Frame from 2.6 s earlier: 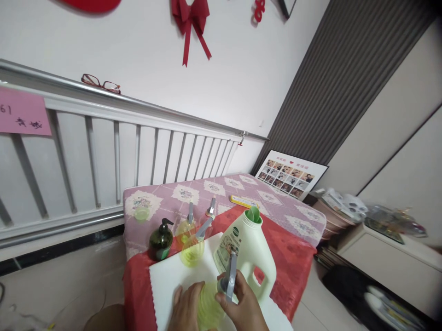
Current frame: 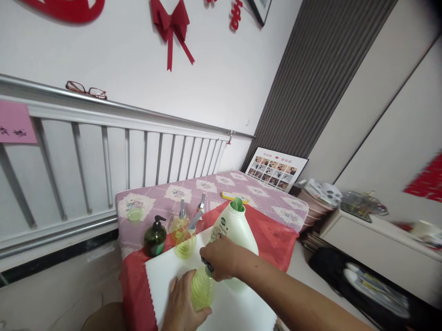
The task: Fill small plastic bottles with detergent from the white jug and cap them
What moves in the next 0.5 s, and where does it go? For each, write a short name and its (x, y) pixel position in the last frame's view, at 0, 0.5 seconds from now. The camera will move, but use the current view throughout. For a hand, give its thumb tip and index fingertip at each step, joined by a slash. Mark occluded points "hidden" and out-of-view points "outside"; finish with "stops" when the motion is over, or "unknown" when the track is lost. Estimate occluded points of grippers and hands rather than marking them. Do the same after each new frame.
right hand: (217, 278)/(207, 264) (213, 278)/(199, 255)

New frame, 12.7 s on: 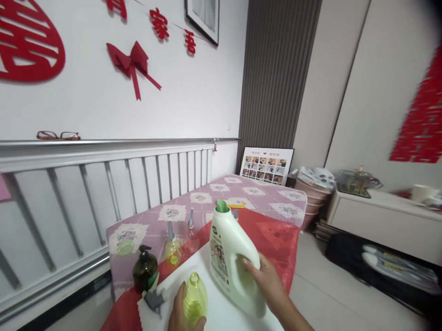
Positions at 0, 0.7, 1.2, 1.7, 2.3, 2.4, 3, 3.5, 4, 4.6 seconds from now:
white detergent jug: (235, 262) (242, 277) (240, 275) (245, 273) stops
right hand: (243, 258)/(241, 254) (248, 260)/(256, 268) (239, 260)/(248, 263) (236, 259)/(247, 260) (232, 256)/(247, 256) (231, 256)/(247, 256) (231, 255)/(247, 253) stops

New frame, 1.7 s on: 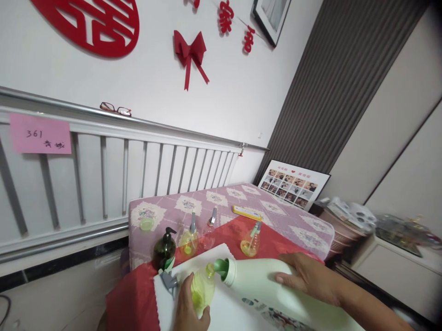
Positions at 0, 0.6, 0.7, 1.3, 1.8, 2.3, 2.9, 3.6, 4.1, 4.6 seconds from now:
right hand: (273, 276)/(281, 281) (269, 272)/(283, 278) (269, 271)/(283, 277) (269, 271)/(284, 274) (270, 271)/(285, 273) stops

